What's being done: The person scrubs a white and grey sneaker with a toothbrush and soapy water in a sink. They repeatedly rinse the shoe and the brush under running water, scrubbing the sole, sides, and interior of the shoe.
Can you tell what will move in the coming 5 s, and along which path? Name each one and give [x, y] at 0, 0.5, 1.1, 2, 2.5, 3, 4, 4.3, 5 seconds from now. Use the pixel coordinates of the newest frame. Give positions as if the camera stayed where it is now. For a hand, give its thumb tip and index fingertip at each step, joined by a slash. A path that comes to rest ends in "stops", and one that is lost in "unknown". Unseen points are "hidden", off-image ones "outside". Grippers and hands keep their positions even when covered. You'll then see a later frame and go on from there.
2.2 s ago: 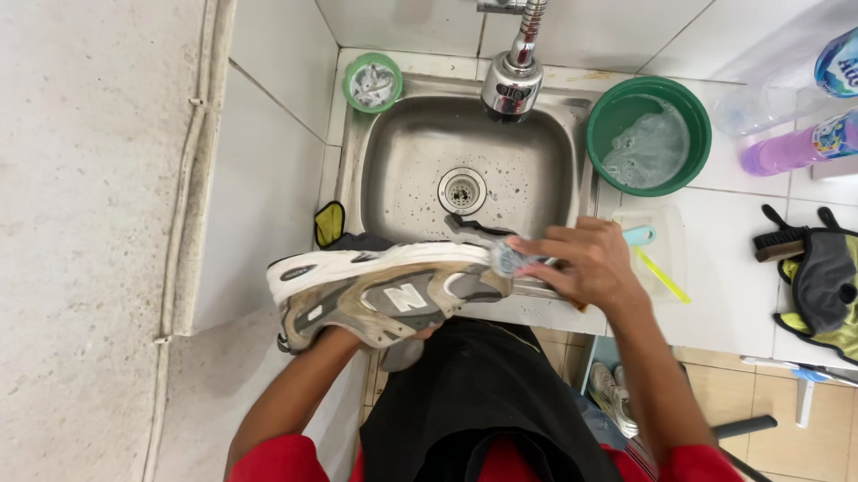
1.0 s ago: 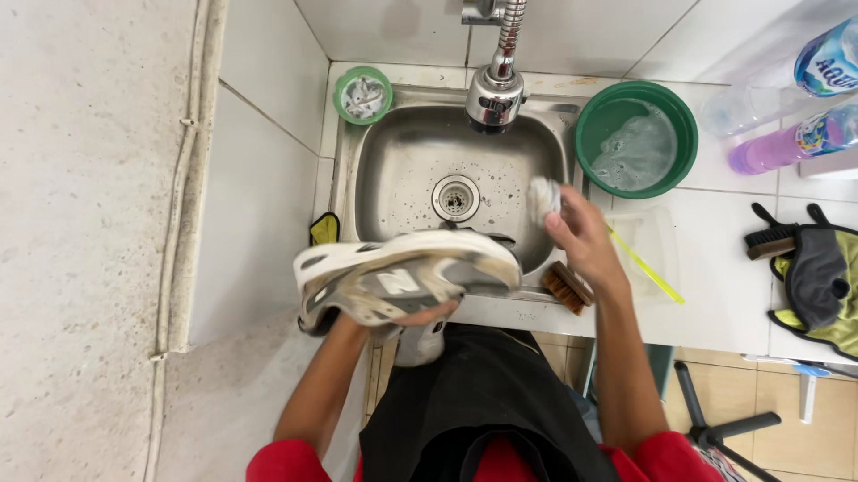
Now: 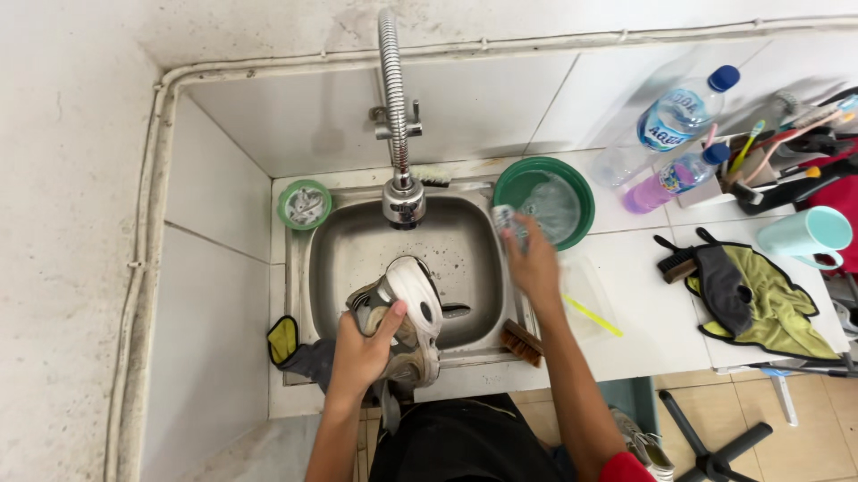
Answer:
white and grey sneaker: [405, 319] [425, 308] [379, 318] [378, 330] [350, 330] [366, 345] [410, 356] [400, 349] [369, 352]
teal-handled scrub brush: [516, 238] [559, 252] [453, 274] [457, 299] [450, 343] [470, 319] [527, 320] [523, 361] [519, 352]
left hand: [409, 317]/[392, 323] [418, 268]/[423, 312] [412, 279]/[420, 307] [369, 333]/[341, 317] [410, 319]/[405, 314] [427, 346]/[408, 352] [411, 324]/[407, 368] [428, 337]/[416, 395] [392, 355]/[386, 408]
right hand: [502, 240]/[514, 226] [530, 235]/[534, 226] [409, 274]/[414, 254] [424, 313]/[438, 301] [414, 353]/[421, 334] [426, 326]/[433, 301] [491, 369]/[491, 335] [461, 424]/[458, 414] [460, 381]/[478, 392]

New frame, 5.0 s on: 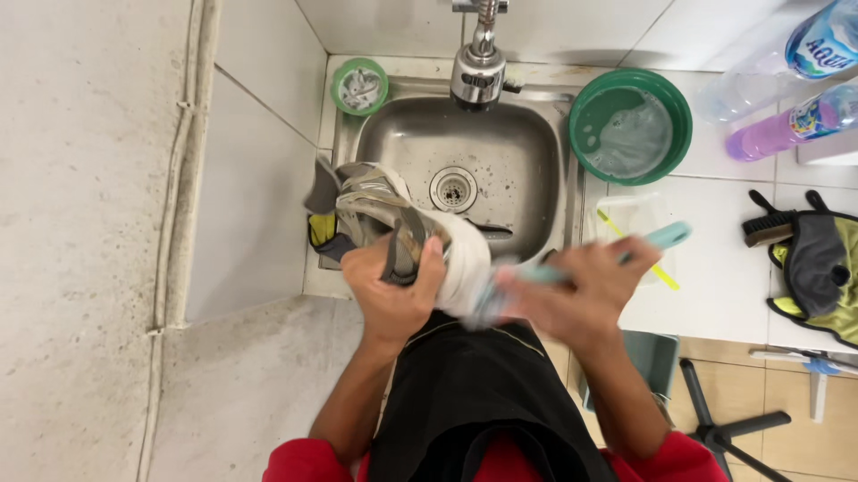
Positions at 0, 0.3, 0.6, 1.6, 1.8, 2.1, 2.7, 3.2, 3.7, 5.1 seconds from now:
white and grey sneaker: [413, 234] [404, 226] [371, 212] [423, 222] [423, 238] [416, 229] [421, 270] [419, 273] [411, 282] [401, 281]
teal-handled scrub brush: [576, 268] [533, 306] [564, 267] [524, 322] [537, 281] [528, 301] [510, 263] [507, 258] [501, 261] [500, 213]
left hand: [438, 241]/[421, 294] [439, 291]/[421, 316] [427, 331]/[399, 355] [429, 326]/[387, 346] [407, 362]/[396, 376] [418, 322]/[383, 343] [414, 295]/[393, 318] [424, 306]/[403, 328] [392, 321]/[367, 340] [374, 330]/[353, 341]
right hand: [504, 284]/[520, 301] [466, 364]/[461, 357] [468, 331]/[493, 317] [457, 385]/[450, 362] [477, 353]/[467, 311] [472, 383]/[458, 346] [460, 295]/[466, 284] [455, 299]/[460, 290] [447, 284]/[455, 279] [455, 224]/[464, 214]

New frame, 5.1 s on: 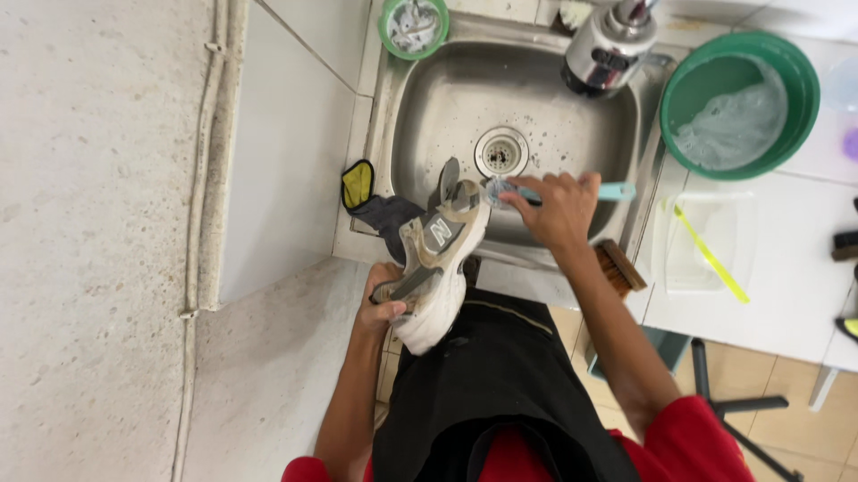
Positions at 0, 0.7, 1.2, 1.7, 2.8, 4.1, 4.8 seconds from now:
white and grey sneaker: [441, 261] [469, 233] [447, 221] [432, 208] [454, 218] [462, 188] [463, 159]
teal-handled scrub brush: [558, 193] [535, 197] [512, 201] [547, 267] [629, 257] [516, 213] [516, 213]
left hand: [410, 313]/[385, 319] [468, 341]/[441, 341] [421, 257]/[437, 191] [428, 201]/[453, 164] [518, 252]/[496, 199] [429, 186]/[438, 165] [473, 160]/[443, 182]
right hand: [504, 200]/[516, 189] [491, 187]/[467, 188] [459, 269]/[512, 150] [504, 258]/[512, 237] [603, 261]/[620, 232] outside [541, 120]/[529, 145]

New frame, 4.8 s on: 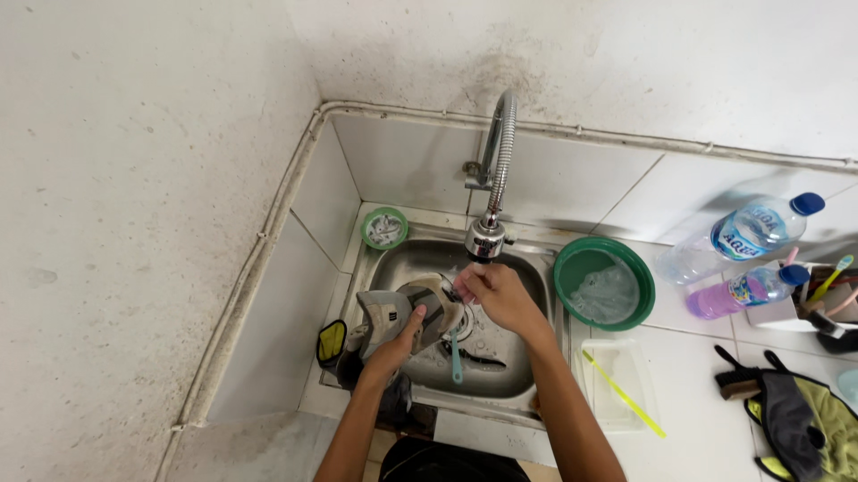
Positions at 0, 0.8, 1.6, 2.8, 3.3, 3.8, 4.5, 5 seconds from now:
white and grey sneaker: [420, 316] [414, 303] [413, 295] [426, 299] [422, 287] [416, 276] [404, 273] [402, 371]
left hand: [425, 312]/[406, 338] [420, 280]/[402, 294] [386, 262]/[401, 257] [445, 290]/[424, 318] [420, 238]/[409, 267] [393, 218]/[372, 238] [374, 210]/[365, 234] [413, 384]/[390, 399]
right hand: [466, 283]/[461, 300] [464, 286]/[448, 288] [461, 306]/[438, 309] [467, 285]/[453, 290] [464, 284]/[445, 286] [464, 288]/[444, 289] [473, 293]/[458, 295] [443, 343]/[449, 322]

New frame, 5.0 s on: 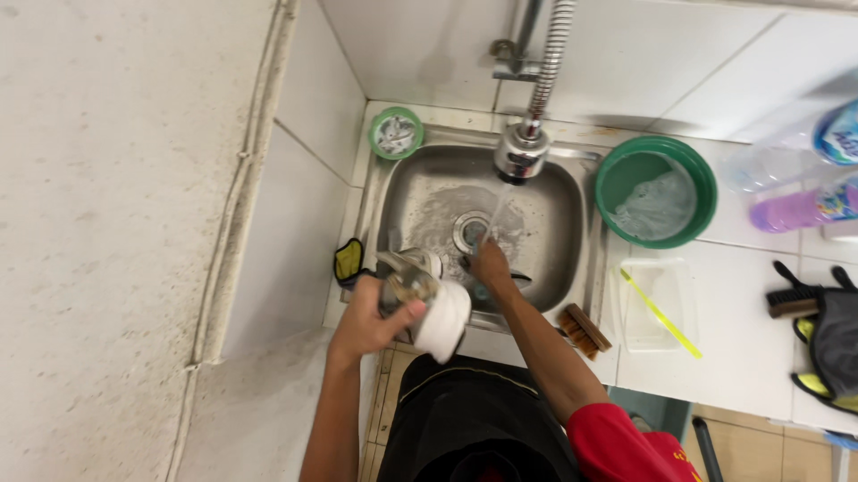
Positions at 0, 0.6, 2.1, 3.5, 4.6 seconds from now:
white and grey sneaker: [424, 301] [427, 329] [423, 332] [434, 297] [508, 263]
teal-handled scrub brush: [479, 261] [497, 270] [499, 222] [555, 120] [645, 213]
left hand: [436, 317]/[412, 329] [434, 327]/[395, 348] [429, 337]/[394, 353] [451, 311]/[406, 322] [490, 296]/[496, 286]
right hand: [467, 256]/[473, 234] [500, 248]/[489, 226] [494, 185]/[486, 224] [526, 84]/[541, 71] [641, 230]/[647, 223]

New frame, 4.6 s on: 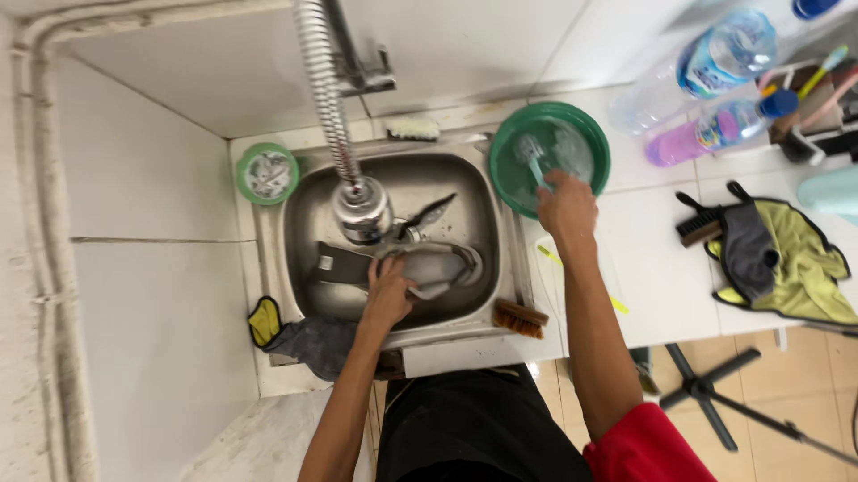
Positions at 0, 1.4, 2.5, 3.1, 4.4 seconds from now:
white and grey sneaker: [426, 268] [385, 268] [385, 270] [388, 262] [368, 248]
teal-handled scrub brush: [542, 177] [420, 275] [434, 278] [369, 265] [526, 191]
left hand: [419, 308]/[421, 295] [355, 285]/[359, 234] [354, 306]/[364, 234] [362, 290]/[355, 228] [351, 268]/[333, 261]
right hand: [542, 197]/[546, 187] [416, 298]/[416, 293] [449, 297]/[445, 296] [362, 272]/[357, 272] [539, 215]/[537, 203]

